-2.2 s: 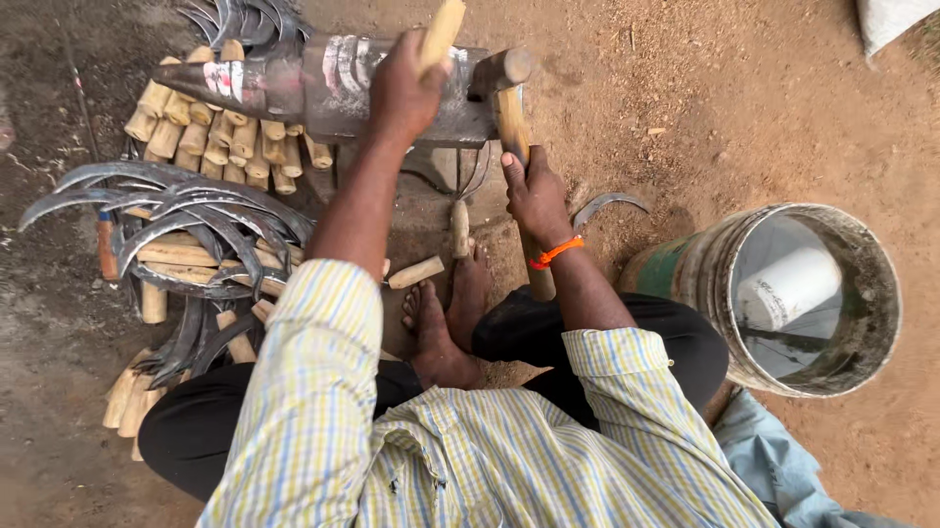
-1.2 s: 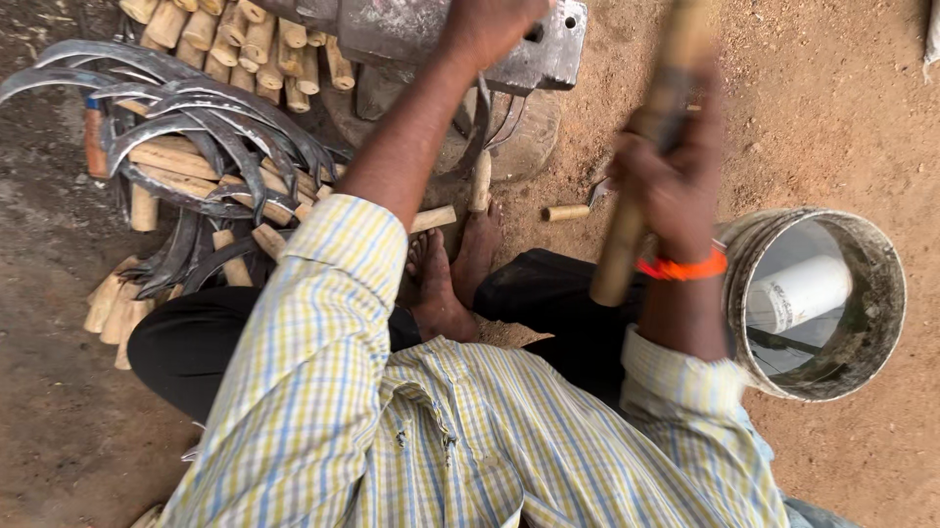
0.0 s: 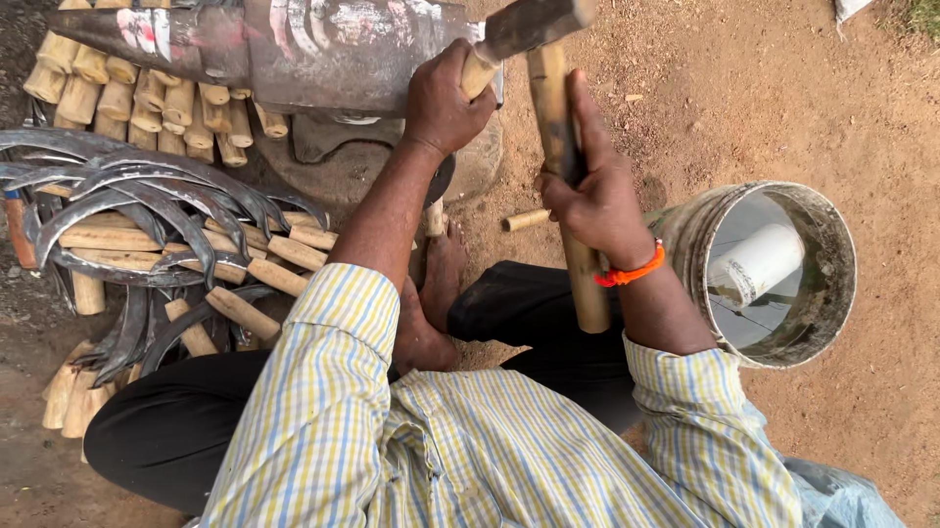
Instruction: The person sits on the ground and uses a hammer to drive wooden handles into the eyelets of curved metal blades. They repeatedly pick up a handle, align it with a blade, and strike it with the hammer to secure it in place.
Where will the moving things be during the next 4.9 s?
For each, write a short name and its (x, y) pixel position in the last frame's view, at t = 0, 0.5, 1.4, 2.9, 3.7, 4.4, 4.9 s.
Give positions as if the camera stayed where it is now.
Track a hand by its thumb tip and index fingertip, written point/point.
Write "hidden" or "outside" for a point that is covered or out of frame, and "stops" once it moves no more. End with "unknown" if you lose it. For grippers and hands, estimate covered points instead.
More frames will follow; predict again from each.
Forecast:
wooden-handled hammer: (561, 147) (655, 136) (572, 121) (563, 122) (501, 156) (516, 159) (521, 156)
wooden-handled sickle: (458, 110) (456, 110) (452, 109) (451, 111) (437, 117) (423, 123) (419, 118)
right hand: (566, 183)/(616, 69) (611, 182)/(724, 82) (551, 164)/(606, 66) (546, 174)/(593, 75) (500, 188)/(497, 105) (507, 182)/(520, 104) (513, 182)/(521, 100)

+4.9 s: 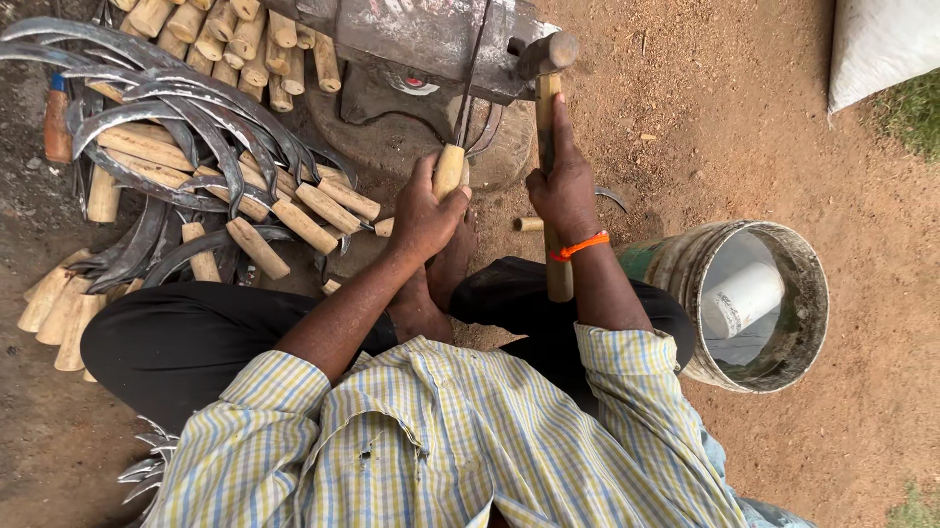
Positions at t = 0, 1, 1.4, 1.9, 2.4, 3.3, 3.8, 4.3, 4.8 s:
wooden-handled hammer: (552, 147) (560, 93) (581, 73) (539, 92) (532, 95) (550, 102) (575, 81) (602, 74) (600, 81)
wooden-handled sickle: (468, 91) (417, 88) (424, 81) (437, 69) (442, 64) (451, 65) (443, 78) (438, 80) (425, 90)
left hand: (461, 190)/(442, 154) (382, 196)/(391, 164) (384, 180)/(397, 150) (391, 161)/(407, 129) (395, 158)/(413, 123) (402, 152)/(421, 119) (391, 168)/(414, 133) (389, 177)/(409, 146) (383, 188)/(399, 159)
right hand: (538, 171)/(564, 93) (550, 81)/(570, 13) (556, 82)/outside (533, 111)/(524, 37) (538, 114)/(550, 16) (533, 134)/(548, 45) (550, 116)/(586, 23) (571, 105)/(618, 27) (578, 100)/(610, 31)

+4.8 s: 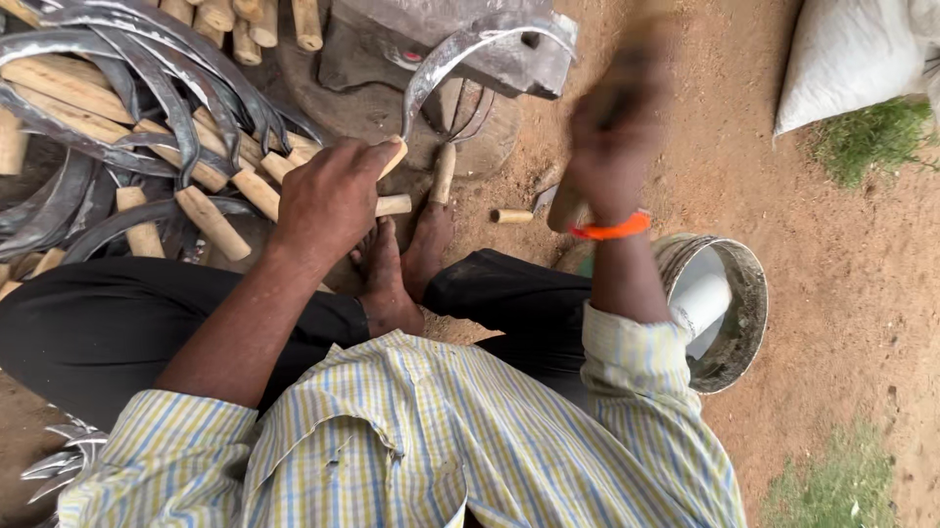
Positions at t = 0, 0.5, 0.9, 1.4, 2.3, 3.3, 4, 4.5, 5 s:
wooden-handled hammer: (614, 95) (539, 106) (552, 105) (575, 98) (583, 99) (586, 124) (562, 78) (517, 109) (537, 89)
wooden-handled sickle: (427, 73) (416, 83) (411, 88) (404, 89) (359, 97) (427, 42) (439, 56) (443, 71) (446, 83)
left hand: (369, 175)/(390, 146) (363, 195)/(378, 159) (364, 207)/(378, 164) (358, 206)/(368, 166) (314, 223)/(327, 183) (380, 124)/(392, 104) (392, 130)/(404, 117) (400, 147)/(410, 128) (392, 167)/(402, 151)
right hand: (585, 109)/(637, 48) (548, 131)/(573, 31) (553, 132)/(571, 32) (561, 125)/(599, 29) (560, 145)/(595, 49) (568, 160)/(616, 77) (537, 117)/(559, 16) (522, 131)/(546, 38) (534, 120)/(564, 28)

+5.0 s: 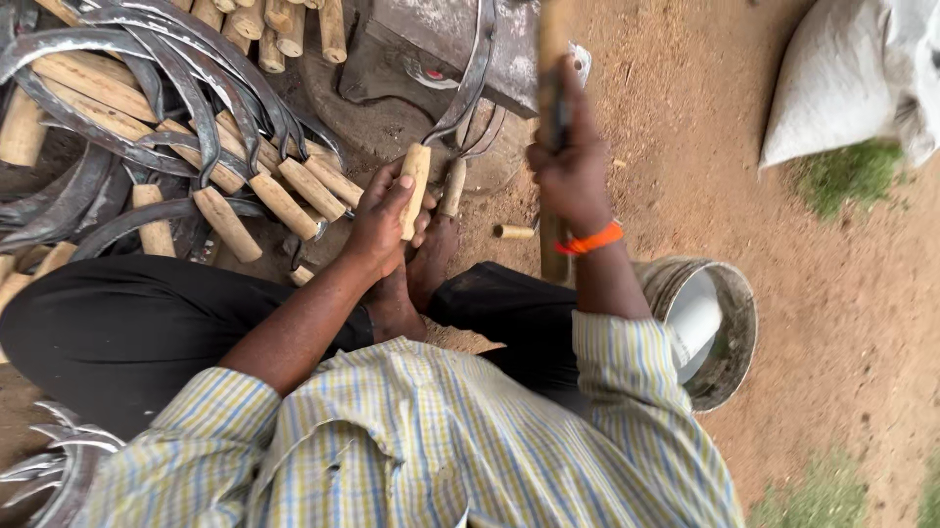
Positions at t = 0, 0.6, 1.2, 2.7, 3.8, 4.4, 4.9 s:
wooden-handled hammer: (554, 110) (649, 100) (560, 116) (569, 107) (536, 171) (555, 153) (530, 156)
wooden-handled sickle: (464, 100) (464, 123) (466, 137) (465, 169) (458, 76) (385, 112) (376, 92)
left hand: (407, 176)/(416, 162) (391, 197)/(401, 188) (371, 203)/(385, 195) (357, 233)/(376, 226) (414, 200)/(404, 148) (330, 223)/(346, 191) (344, 209)/(331, 163)
right hand: (548, 139)/(583, 56) (601, 125)/(671, 60) (563, 141)/(586, 53) (555, 145)/(579, 56) (522, 204)/(549, 139) (546, 168)/(573, 87) (514, 183)/(551, 106)

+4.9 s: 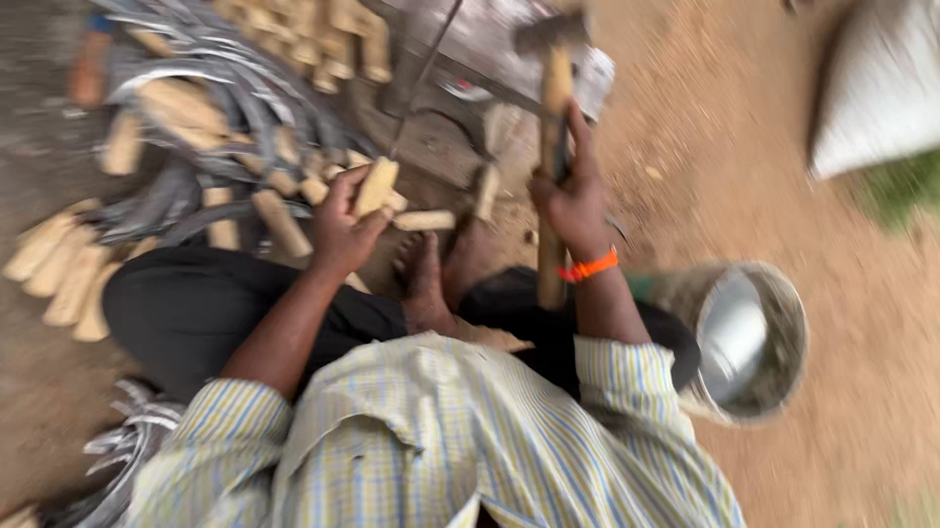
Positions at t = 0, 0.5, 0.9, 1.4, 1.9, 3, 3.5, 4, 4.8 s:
wooden-handled sickle: (413, 100) (344, 64) (333, 86) (306, 213) (345, 219) (387, 120) (314, 124) (34, 404) hidden
left hand: (383, 208)/(372, 166) (330, 160)/(325, 138) (326, 163)/(320, 140) (315, 177)/(316, 182) (357, 189)/(356, 183) (374, 192)/(366, 174) (325, 154)/(313, 137) (16, 415)/outside outside
right hand: (541, 179)/(575, 103) (543, 152)/(573, 111) (563, 183)/(591, 144) (366, 400)/(370, 376) (374, 423)/(385, 395) (623, 224)/(620, 190) (620, 208)/(612, 194) (603, 179)/(599, 163) (619, 170)/(619, 153)

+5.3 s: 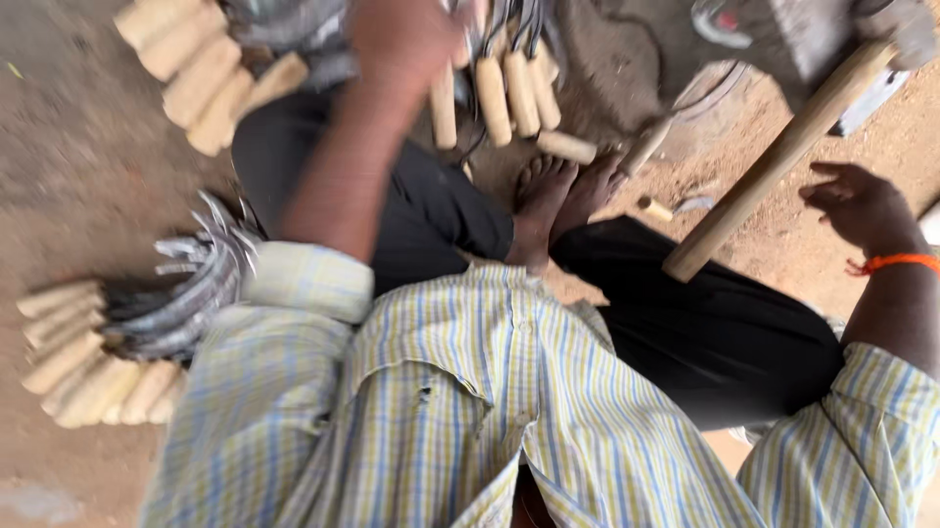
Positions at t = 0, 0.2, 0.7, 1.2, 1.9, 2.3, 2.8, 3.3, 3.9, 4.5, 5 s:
wooden-handled hammer: (793, 139) (793, 139) (793, 139) (793, 139) (793, 139) (758, 131) (821, 107) (827, 105) (865, 132) (810, 153) (795, 162)
left hand: (462, 16)/(435, 5) (456, 37)/outside (467, 43)/outside (460, 42)/(448, 0) outside outside outside outside outside outside outside
right hand: (806, 195)/(815, 166) (783, 201)/(792, 175) (752, 253)/(762, 234) (798, 238)/(817, 214) (793, 166)/(823, 133) (716, 141)/(757, 104) (752, 140)/(875, 62) (764, 147)/(870, 59) (776, 164)/(905, 107) (739, 189)/(840, 133) (727, 180)/(840, 143)

